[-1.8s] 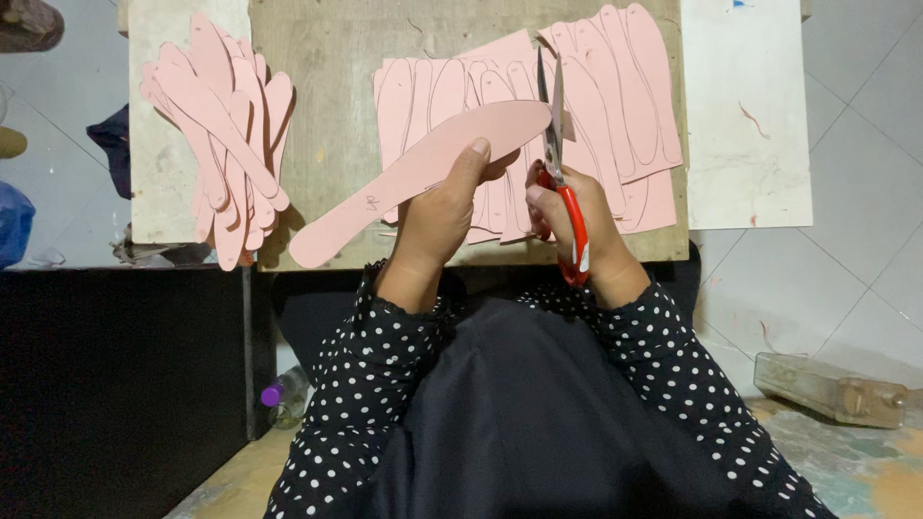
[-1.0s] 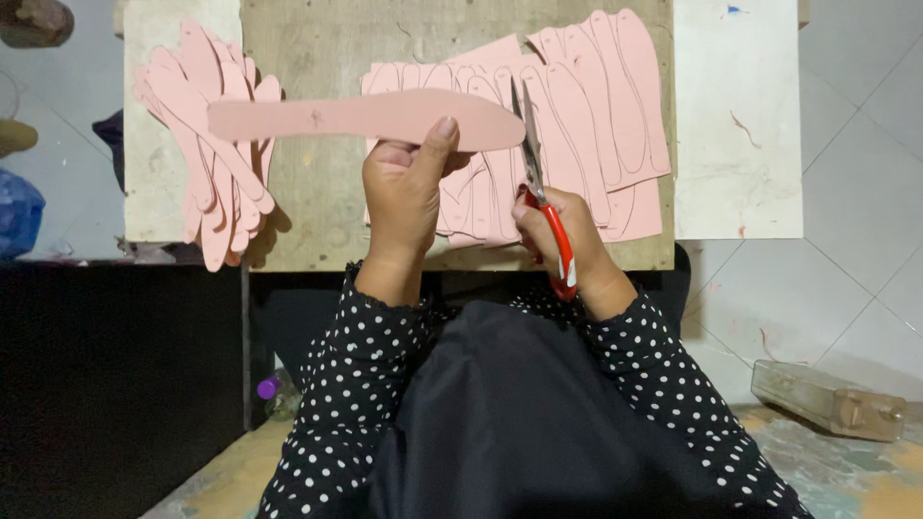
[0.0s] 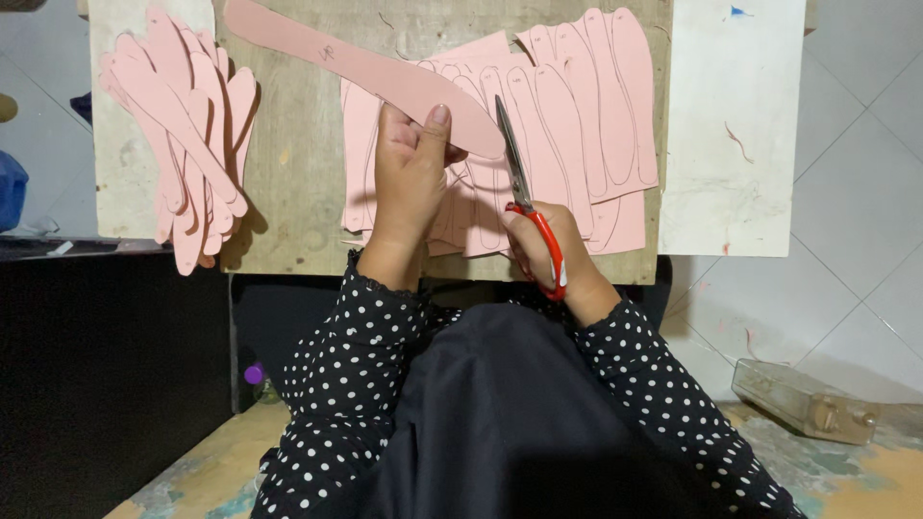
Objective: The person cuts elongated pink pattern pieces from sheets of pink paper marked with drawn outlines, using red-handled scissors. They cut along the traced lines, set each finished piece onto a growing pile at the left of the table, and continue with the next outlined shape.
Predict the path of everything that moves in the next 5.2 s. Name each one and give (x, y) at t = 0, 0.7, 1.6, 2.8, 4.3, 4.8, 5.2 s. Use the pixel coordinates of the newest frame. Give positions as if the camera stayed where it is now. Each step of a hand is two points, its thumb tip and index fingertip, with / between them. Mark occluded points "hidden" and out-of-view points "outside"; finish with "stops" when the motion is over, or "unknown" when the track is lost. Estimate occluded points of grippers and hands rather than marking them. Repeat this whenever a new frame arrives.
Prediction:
red-handled scissors: (525, 200) (600, 151) (646, 145) (547, 165) (666, 165) (604, 172) (521, 216)
elongated pink paper cutout: (369, 72) (467, 127) (186, 83) (171, 120) stops
pink paper sheet with traced outlines: (538, 151) (538, 151) (538, 151) (524, 140) (546, 66) (479, 14) (537, 23)
left hand: (440, 107)/(435, 97) (415, 92)/(422, 77) (211, 112)/(199, 103) (506, 167)/(476, 151) (438, 158)/(436, 111) (437, 112)/(438, 93) (480, 127)/(476, 101)
right hand: (507, 215)/(516, 244) (558, 174)/(561, 172) (593, 151)/(594, 150) (525, 177)/(540, 199) (595, 166)/(623, 167) (555, 173)/(550, 178) (482, 242)/(487, 217)

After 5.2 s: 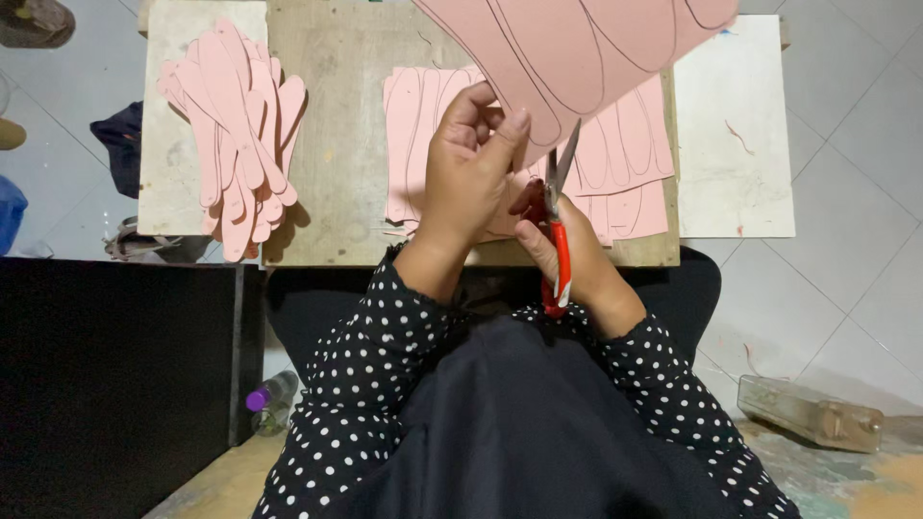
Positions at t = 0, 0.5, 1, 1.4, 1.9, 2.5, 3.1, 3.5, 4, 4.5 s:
red-handled scissors: (552, 205) (557, 203) (564, 203) (561, 203) (552, 207) (554, 210) (556, 211) (548, 211) (543, 209) (529, 215)
pink paper sheet with traced outlines: (570, 29) (575, 40) (539, 44) (532, 45) (565, 54) (578, 61) (575, 62) (571, 65) (566, 70) (559, 79)
left hand: (521, 116)/(516, 96) (530, 135)/(519, 118) (531, 138)/(514, 135) (529, 141)/(514, 137) (517, 142)/(515, 120) (519, 149)/(520, 127) (522, 151)/(520, 132) (510, 148)/(509, 128) (504, 148)/(505, 116) (490, 138)/(487, 143)
right hand: (518, 228)/(517, 210) (531, 226)/(526, 209) (550, 207)/(534, 225) (545, 208)/(529, 227) (541, 219)/(527, 232) (546, 224)/(527, 242) (549, 223)/(529, 244) (532, 224)/(527, 237) (526, 224)/(527, 245) (515, 237)/(514, 251)

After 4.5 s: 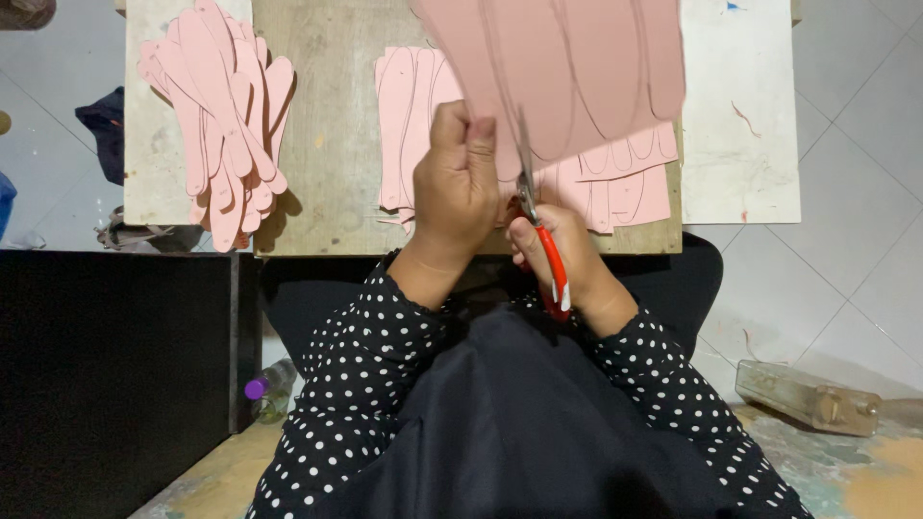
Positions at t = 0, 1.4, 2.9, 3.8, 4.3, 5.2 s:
red-handled scissors: (528, 202) (518, 212) (518, 217) (518, 222) (526, 221) (536, 219)
pink paper sheet with traced outlines: (560, 58) (525, 66) (521, 79) (536, 86) (543, 89) (559, 93)
left hand: (487, 121)/(484, 127) (447, 99)/(451, 120) (464, 112)/(462, 133) (464, 116)/(461, 142) (475, 120)/(468, 147) (492, 127)/(486, 149)
right hand: (514, 225)/(512, 239) (505, 233)/(520, 254) (503, 242)/(508, 256) (504, 244)/(499, 254) (508, 241)/(508, 256) (511, 232)/(512, 255)

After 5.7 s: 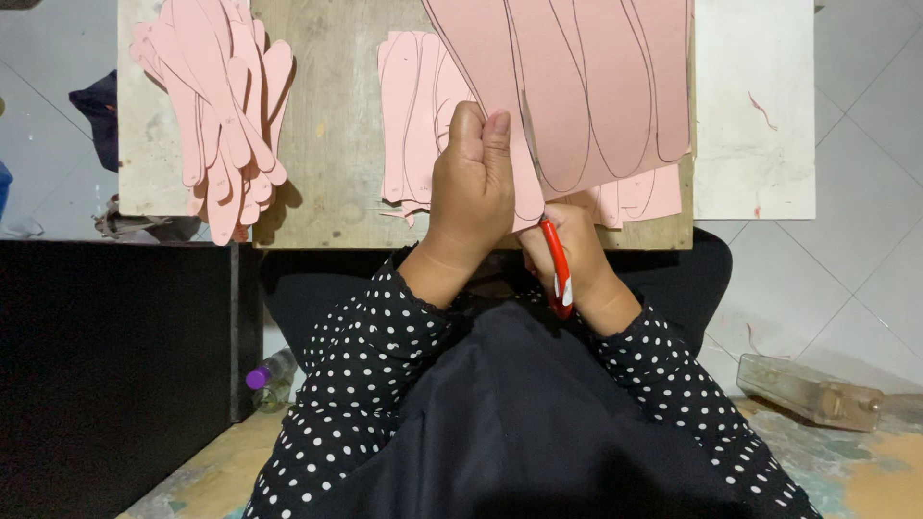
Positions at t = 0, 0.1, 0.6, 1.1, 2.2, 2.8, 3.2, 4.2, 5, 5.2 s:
red-handled scissors: (541, 211) (542, 210) (536, 217) (531, 216) (549, 213) (525, 212) (506, 218) (520, 215) (537, 213) (535, 212)
pink paper sheet with traced outlines: (567, 82) (566, 82) (540, 83) (523, 83) (546, 89) (519, 88) (511, 88) (544, 95) (545, 87) (542, 86)
left hand: (500, 114)/(492, 141) (501, 116)/(493, 143) (473, 104)/(472, 131) (461, 105)/(464, 135) (488, 117)/(485, 132) (450, 94)/(459, 115) (453, 95)/(451, 119) (483, 116)/(475, 145) (492, 125)/(491, 135) (492, 121)/(489, 134)
right hand: (521, 228)/(525, 248) (520, 226)/(524, 247) (512, 241)/(508, 249) (513, 241)/(513, 258) (525, 226)/(512, 225) (501, 244)/(496, 251) (497, 250)/(490, 262) (518, 267)/(489, 253) (506, 237)/(508, 245) (508, 232)/(505, 240)

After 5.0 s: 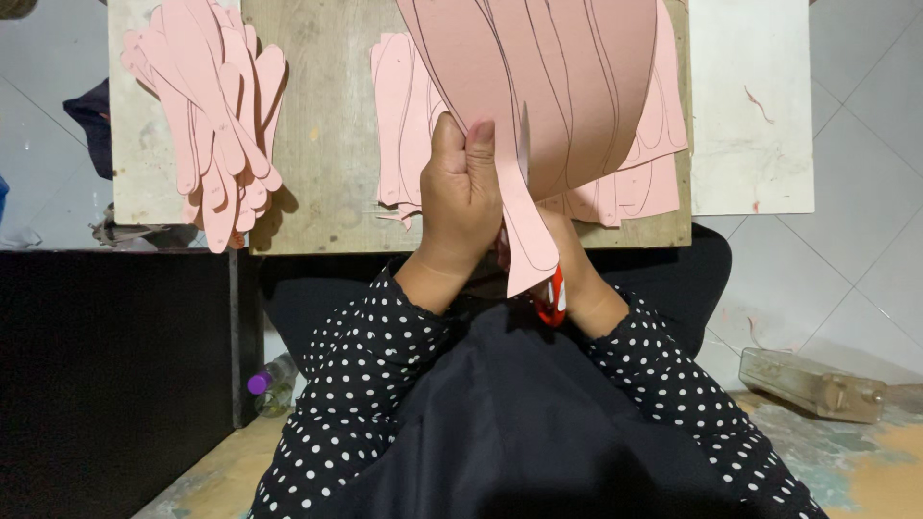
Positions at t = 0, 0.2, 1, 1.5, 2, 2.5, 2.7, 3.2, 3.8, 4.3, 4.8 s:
red-handled scissors: (534, 213) (531, 212) (514, 204) (527, 208) (523, 205) (533, 211) (531, 210) (539, 202) stops
pink paper sheet with traced outlines: (538, 87) (534, 86) (509, 84) (526, 86) (519, 94) (540, 97) (537, 96) (548, 95) (549, 100) (576, 107) (567, 113)
left hand: (485, 126)/(485, 136) (485, 122)/(482, 135) (445, 100)/(452, 83) (473, 109)/(472, 92) (467, 108)/(472, 103) (486, 124)/(489, 114) (485, 124)/(487, 107) (493, 125)/(499, 115) (497, 130)/(502, 136) (513, 141)/(517, 148) (503, 136)/(513, 142)
right hand: (503, 238)/(505, 246) (505, 233)/(502, 241) (489, 240)/(483, 229) (502, 235)/(498, 239) (502, 237)/(505, 245) (508, 236)/(497, 228) (508, 235)/(498, 229) (514, 223)/(510, 227) (517, 221)/(508, 228) (517, 227)/(511, 211) (517, 224)/(511, 218)

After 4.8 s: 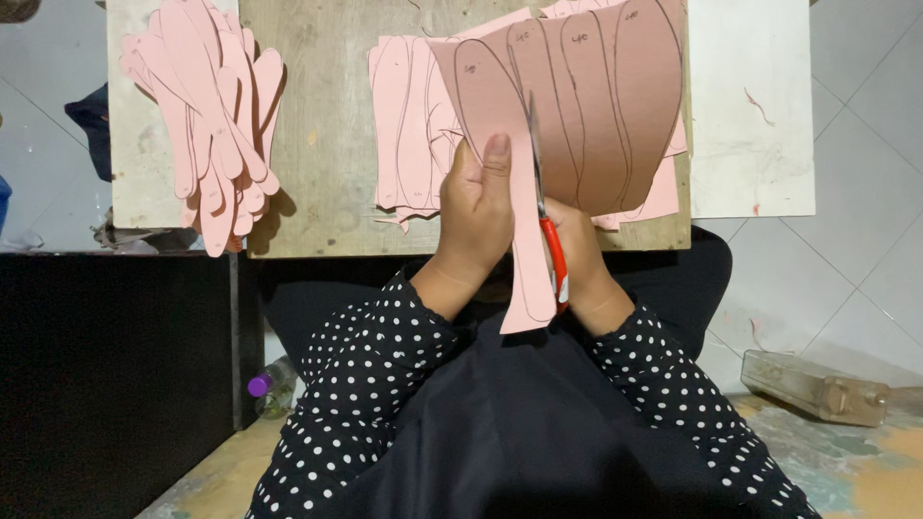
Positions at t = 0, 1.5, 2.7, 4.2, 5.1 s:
red-handled scissors: (542, 206) (543, 205) (546, 201) (555, 191) (561, 188)
pink paper sheet with traced outlines: (565, 115) (568, 130) (576, 139) (579, 159) (583, 160)
left hand: (501, 139)/(511, 145) (496, 132)/(501, 121) (508, 138)/(509, 126) (518, 149)/(522, 146) (526, 154)/(525, 154)
right hand: (515, 227)/(510, 220) (519, 222)/(514, 218) (527, 216)/(512, 219) (534, 207)/(525, 219) (541, 202)/(533, 223)

